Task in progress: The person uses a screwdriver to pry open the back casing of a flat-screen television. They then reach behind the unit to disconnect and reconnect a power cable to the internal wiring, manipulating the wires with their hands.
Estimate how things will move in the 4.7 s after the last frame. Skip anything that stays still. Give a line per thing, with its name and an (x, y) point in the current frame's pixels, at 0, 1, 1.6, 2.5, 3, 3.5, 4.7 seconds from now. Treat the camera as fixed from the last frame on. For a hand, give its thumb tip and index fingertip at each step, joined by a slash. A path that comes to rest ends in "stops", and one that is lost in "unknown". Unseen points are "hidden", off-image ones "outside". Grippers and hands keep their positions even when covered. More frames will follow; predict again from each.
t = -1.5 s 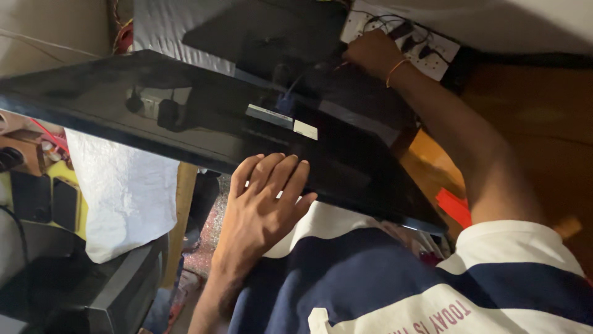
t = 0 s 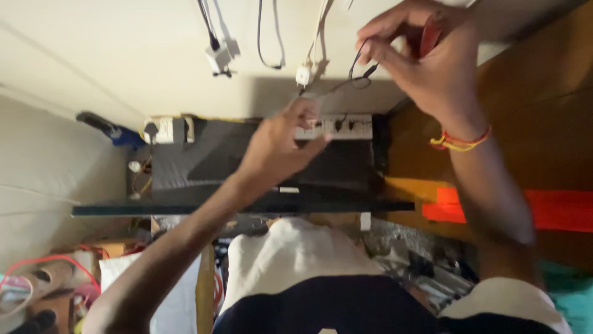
red-handled paintbrush: (431, 35) (436, 78) (394, 94) hidden hidden outside (290, 138)
thin black cable: (359, 76) (308, 95) (386, 27) hidden outside hidden hidden
left hand: (324, 138)/(309, 106) outside/(320, 14) outside unknown
right hand: (366, 43)/(370, 41) (414, 88)/(410, 81) (344, 114)/(334, 88) unknown

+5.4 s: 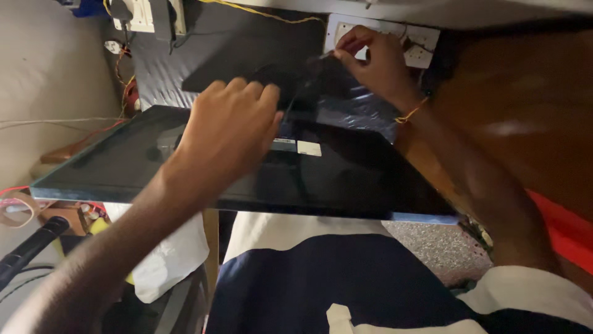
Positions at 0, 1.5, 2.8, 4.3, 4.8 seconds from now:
red-handled paintbrush: (334, 53) (334, 63) (344, 54) (399, 65) (397, 66)
left hand: (282, 116)/(265, 109) (296, 97)/(288, 93) (297, 91)/(294, 89) stops
right hand: (335, 58)/(339, 55) (328, 70)/(331, 68) (349, 58)/(343, 56) (403, 65)/(399, 62) (393, 68)/(389, 67)

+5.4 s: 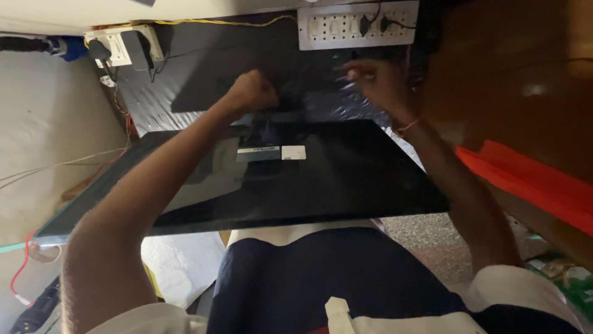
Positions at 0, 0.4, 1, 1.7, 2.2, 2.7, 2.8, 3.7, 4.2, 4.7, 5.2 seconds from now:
red-handled paintbrush: (348, 73) (339, 75) (298, 67) (311, 57) (294, 52) (258, 65) (246, 71) (258, 54) (249, 53) (263, 56) (222, 65)
small bundle of grey wire: hidden hidden hidden hidden (216, 118) (171, 143) (170, 150) (146, 176) (140, 172) (136, 170) (141, 171)
left hand: (273, 99)/(268, 97) (256, 88)/(247, 80) (236, 77)/(233, 66) (239, 81)/(238, 79) (203, 133)/(199, 135) (186, 190)/(176, 191) (188, 191)/(177, 196) (172, 189)/(169, 207) (164, 193)/(162, 203) (156, 197)/(150, 185) (159, 198)/(154, 185)
right hand: (349, 77)/(343, 71) (348, 76)/(340, 71) (309, 72)/(300, 68) (318, 62)/(313, 59) (297, 59)/(295, 54) (258, 71)/(255, 67) (247, 75)/(241, 69) (254, 60)/(256, 54) (249, 63)/(246, 52) (265, 71)/(260, 55) (230, 77)/(221, 69)

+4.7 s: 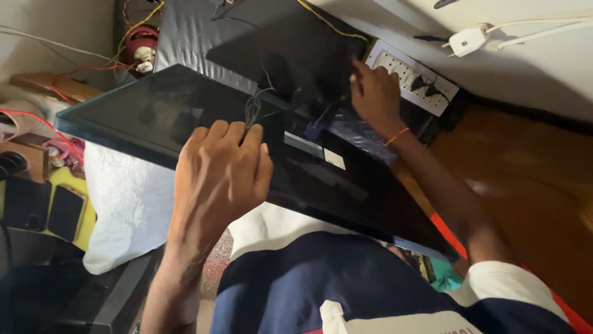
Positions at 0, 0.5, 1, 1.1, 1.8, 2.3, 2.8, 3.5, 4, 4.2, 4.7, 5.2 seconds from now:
red-handled paintbrush: (355, 67) (308, 49) (355, 58) (349, 53) (292, 33) (287, 23) (288, 18) (274, 15) (283, 40) (304, 31) (300, 54) (299, 44)
left hand: (261, 146)/(253, 129) (260, 148)/(254, 131) (260, 145)/(254, 127) (260, 145)/(254, 129) (262, 147)/(254, 132) (264, 147)/(256, 131) (263, 147)/(255, 134) (263, 151)/(254, 141) (262, 146)/(252, 150) (263, 146)/(255, 139) (263, 146)/(255, 134) (265, 147)/(256, 133)
right hand: (349, 80)/(351, 63) (308, 64)/(304, 52) (354, 69)/(357, 59) (346, 61)/(347, 55) (298, 45)/(294, 32) (290, 41)/(285, 26) (292, 38)/(289, 24) (279, 32)/(276, 17) (295, 49)/(292, 42) (307, 35)/(310, 31) (299, 56)/(300, 52) (298, 46)/(296, 43)

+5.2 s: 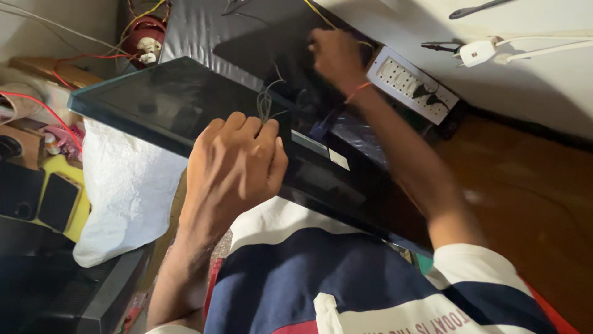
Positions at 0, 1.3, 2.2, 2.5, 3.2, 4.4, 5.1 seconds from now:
red-handled paintbrush: (312, 45) (339, 56) (378, 57) (377, 51) (370, 65) (345, 71) (304, 66)
right hand: (311, 46)/(309, 43) (334, 59)/(341, 55) (376, 58)/(374, 57) (377, 59)/(380, 49) (367, 59)/(374, 60) (358, 75)/(353, 70) (311, 72)/(305, 64)

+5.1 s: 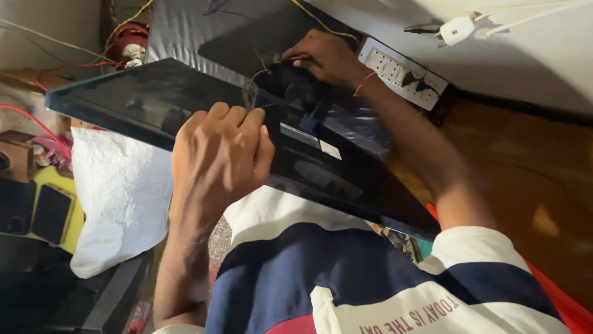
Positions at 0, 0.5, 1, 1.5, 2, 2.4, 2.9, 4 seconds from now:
red-handled paintbrush: (288, 58) (313, 59) (339, 59) (355, 115) (351, 106) (345, 102) (332, 98) (304, 61)
small bundle of grey wire: (251, 93) (247, 91) (251, 90) (251, 89) (249, 90) (250, 90) (250, 90) (242, 79)
left hand: (261, 126)/(255, 115) (259, 126)/(253, 115) (259, 125)/(255, 114) (258, 122)/(255, 111) (256, 122)/(253, 109) (256, 122)/(254, 111) (256, 123)/(252, 113) (250, 125)/(248, 98)
right hand: (295, 63)/(289, 57) (318, 63)/(313, 58) (348, 61)/(346, 60) (360, 128)/(358, 118) (357, 112)/(355, 104) (349, 111)/(345, 99) (341, 113)/(339, 104) (301, 65)/(304, 59)

